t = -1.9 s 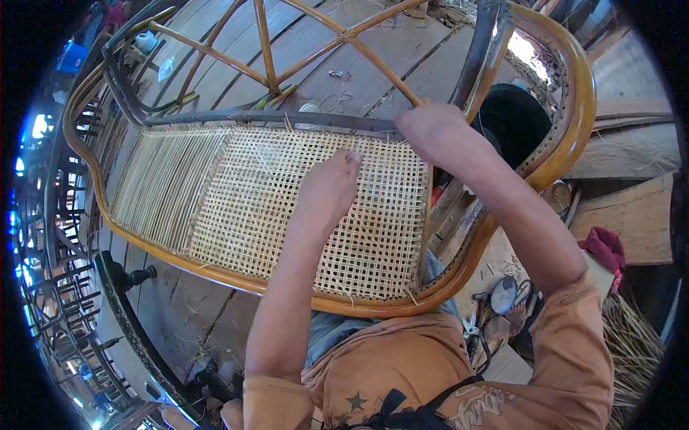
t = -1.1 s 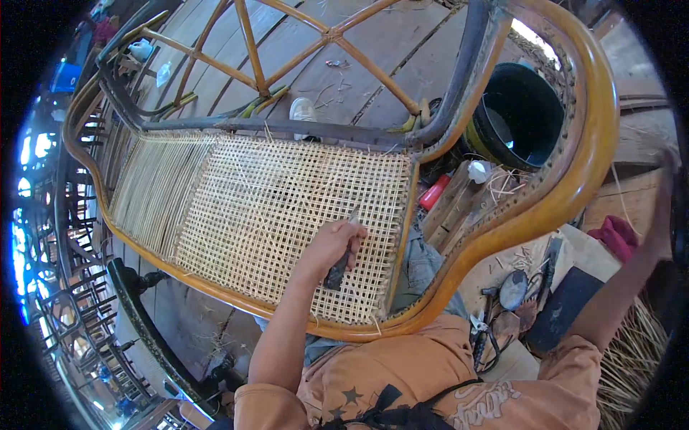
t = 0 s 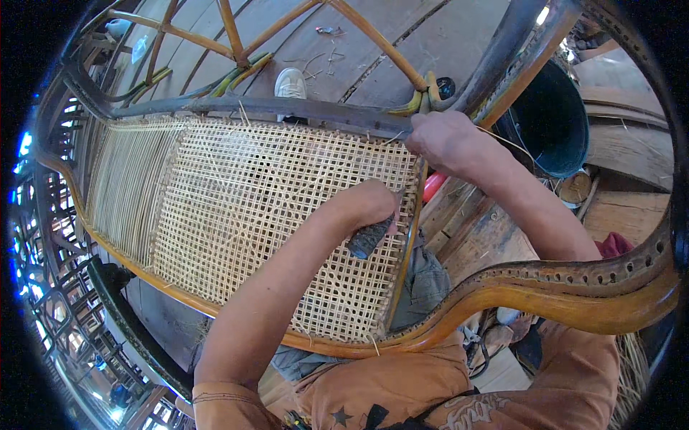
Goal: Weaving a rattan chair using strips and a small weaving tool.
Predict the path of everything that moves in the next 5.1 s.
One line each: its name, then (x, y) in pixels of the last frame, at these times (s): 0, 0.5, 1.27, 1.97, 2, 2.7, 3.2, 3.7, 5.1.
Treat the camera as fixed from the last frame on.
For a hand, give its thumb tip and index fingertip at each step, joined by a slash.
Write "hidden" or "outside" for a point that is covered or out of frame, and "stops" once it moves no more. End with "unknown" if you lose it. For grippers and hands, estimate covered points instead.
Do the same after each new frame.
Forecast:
small weaving knife with dark wrapped handle: (371, 232) (365, 231) (349, 208) (334, 186) (334, 187) (322, 210) (330, 216) (340, 224) (316, 207)
long thin rattan strip: (497, 138) (495, 135) (434, 174) (427, 190) (427, 190) (503, 201) (499, 189) (468, 181) (449, 182)
left hand: (394, 212)/(394, 222) (387, 211)/(381, 223) (378, 189)/(378, 189) (383, 190)/(382, 189) (384, 190)/(381, 190) (378, 196)/(374, 200) (384, 188)/(372, 190) (330, 220)/(299, 233) (382, 200)/(371, 199)
right hand: (430, 151)/(423, 152) (422, 153)/(421, 154) (459, 174)/(452, 171) (451, 191)/(445, 188) (450, 191)/(444, 188) (440, 193)/(433, 191) (424, 190)/(424, 173) (391, 201)/(385, 192) (421, 204)/(427, 203)

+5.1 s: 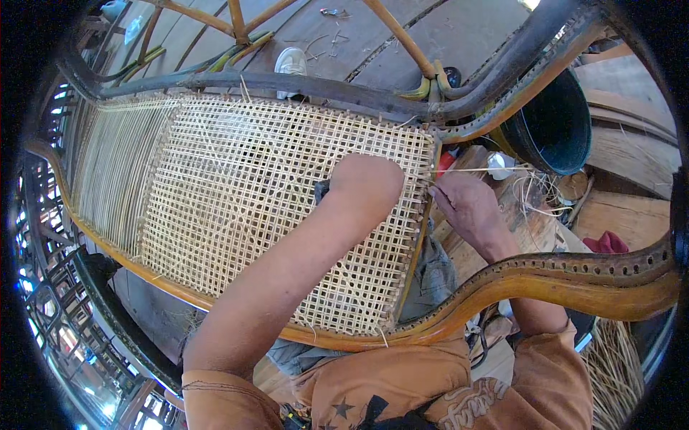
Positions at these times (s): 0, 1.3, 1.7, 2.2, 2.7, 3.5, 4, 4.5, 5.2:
small weaving knife with dark wrapped handle: (322, 190) (253, 219) (244, 220) (297, 212) (312, 214) (260, 239) (243, 242) (246, 247) (232, 258)
long thin rattan strip: (463, 170) (374, 181) (370, 182) (365, 192) (380, 192) (371, 193) (361, 194) (353, 200) (353, 200)
left hand: (393, 185)/(381, 184) (331, 186)/(308, 199) (326, 184)/(301, 198) (296, 212)/(278, 231) (309, 221)/(293, 233) (259, 243)/(244, 260) (238, 247)/(226, 265) (241, 252)/(230, 268) (226, 264)/(218, 280)
right hand: (434, 192)/(439, 191) (440, 181)/(419, 176) (436, 177)/(425, 171) (450, 165)/(450, 152) (460, 164)/(465, 163) (453, 152)/(462, 150) (445, 162)/(445, 155) (431, 146)/(432, 140) (447, 165)/(451, 158)

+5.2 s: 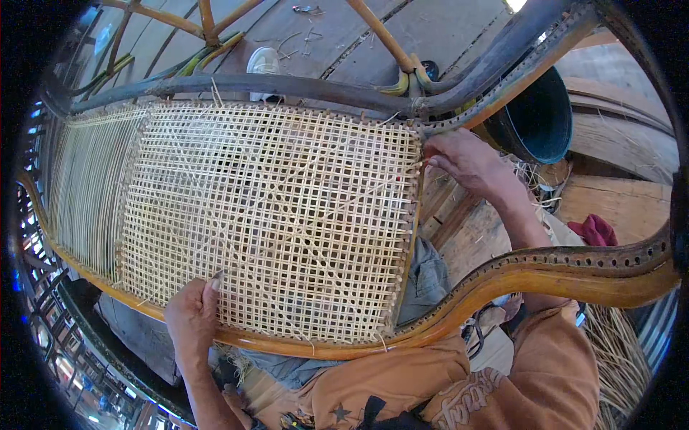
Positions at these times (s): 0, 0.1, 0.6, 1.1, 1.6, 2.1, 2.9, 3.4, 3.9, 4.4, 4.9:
small weaving knife with dark wrapped handle: (216, 276) (212, 281) (197, 304) (186, 321) (193, 322) (175, 320) (171, 346) (173, 359) (146, 372) (327, 168) (395, 155)
long thin rattan strip: (339, 205) (337, 208) (330, 219) (333, 217) (294, 248) (300, 239) (306, 233) (301, 239) (295, 235) (262, 268) (305, 238)
left hand: (211, 283)/(204, 301) (209, 286)/(202, 304) (193, 308)/(188, 324) (184, 326)/(185, 340) (194, 326)/(195, 340) (175, 325)/(176, 339) (171, 323)/(176, 345) (169, 334)/(176, 353) (105, 338)/(115, 341) (349, 165)/(352, 172) (396, 164)/(386, 165)
right hand: (434, 162)/(437, 154) (433, 163)/(436, 157) (438, 158)/(440, 152) (430, 161)/(432, 156) (450, 153)/(452, 147) (445, 150)/(449, 145) (450, 144)/(450, 140) (438, 153)/(440, 151) (438, 155)/(441, 152) (433, 157)/(437, 151) (436, 150)/(439, 146)

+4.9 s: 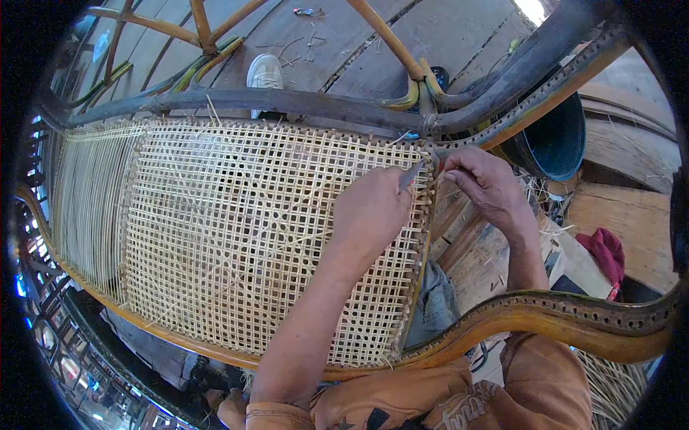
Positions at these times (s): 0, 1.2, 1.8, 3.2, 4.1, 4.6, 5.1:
small weaving knife with dark wrapped handle: (406, 180) (377, 207) (363, 226) (393, 195) (357, 120) (342, 248) (341, 246)
long thin rattan strip: (312, 269) (291, 279) (277, 282) (294, 271) (318, 259) (370, 232) (369, 226)
left hand: (407, 190)/(396, 189) (379, 217)/(364, 213) (367, 233)/(347, 240) (416, 187)/(418, 188) (377, 145)/(365, 151) (349, 250)/(332, 254) (352, 250)/(328, 256)
right hand: (449, 177)/(453, 171) (449, 168)/(450, 161) (453, 183)/(452, 174) (439, 191)/(436, 180) (459, 172)/(453, 169) (436, 178)/(442, 177) (435, 179)/(441, 180)

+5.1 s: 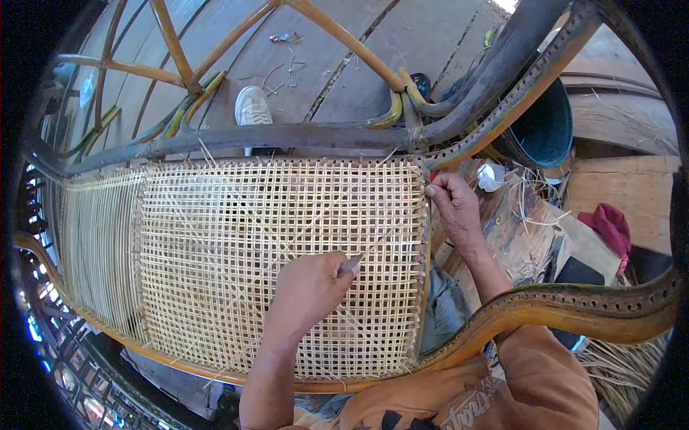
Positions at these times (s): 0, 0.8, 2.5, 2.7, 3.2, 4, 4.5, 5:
small weaving knife with dark wrapped handle: (347, 267) (386, 231) (409, 179) (390, 183) (378, 239) stops
long thin rattan strip: (371, 243) (308, 284) (311, 283) (343, 277) (300, 334) (416, 216) (435, 205) (420, 201)
left hand: (358, 269)/(336, 278) (423, 194)/(421, 193) (412, 191)/(402, 202) (402, 198)/(387, 203) (381, 250)/(362, 252) (371, 247)/(360, 258) (370, 252)/(357, 261) (369, 253)/(358, 261)
right hand: (429, 189)/(434, 189) (425, 197)/(428, 192) (442, 198)/(436, 190) (442, 192)/(437, 188) (432, 200)/(426, 190) (452, 187)/(445, 173) (454, 180)/(450, 175) (435, 191)/(434, 184)

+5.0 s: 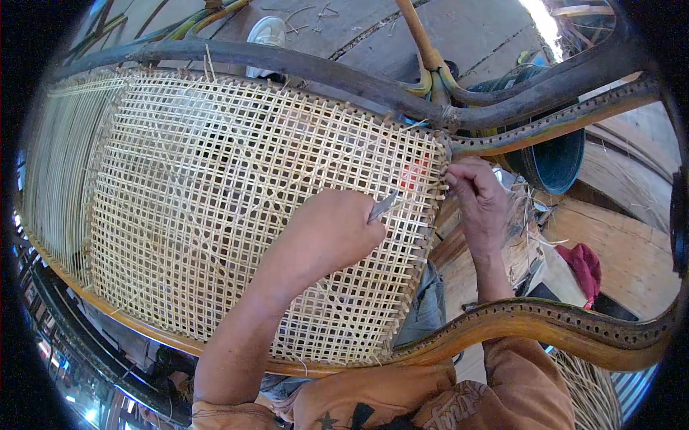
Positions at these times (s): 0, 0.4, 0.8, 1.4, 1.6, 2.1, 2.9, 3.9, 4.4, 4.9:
small weaving knife with dark wrapped handle: (379, 209) (386, 221) (372, 230) (372, 221) (367, 221) (349, 203) (441, 152) (370, 221) (327, 202) (325, 374)
long thin rattan strip: (434, 183) (437, 185) (443, 186) (439, 181) (439, 179) (455, 155) (451, 158) (442, 177) (437, 174) hidden
left hand: (372, 223)/(353, 230) (373, 232)/(355, 236) (363, 238)/(349, 240) (363, 234)/(348, 239) (363, 231)/(345, 238) (356, 215)/(330, 217) (419, 176)/(413, 173) (362, 234)/(341, 232) (330, 211)/(311, 207) (330, 343)/(350, 344)
right hand: (452, 176)/(454, 169) (449, 180)/(452, 172) (456, 170)/(461, 178) (444, 168)/(458, 178) (445, 170)/(457, 186) (467, 161)/(469, 164) (454, 172)/(466, 180) (451, 169)/(463, 183) (446, 159)/(461, 157) (369, 228)/(371, 216)

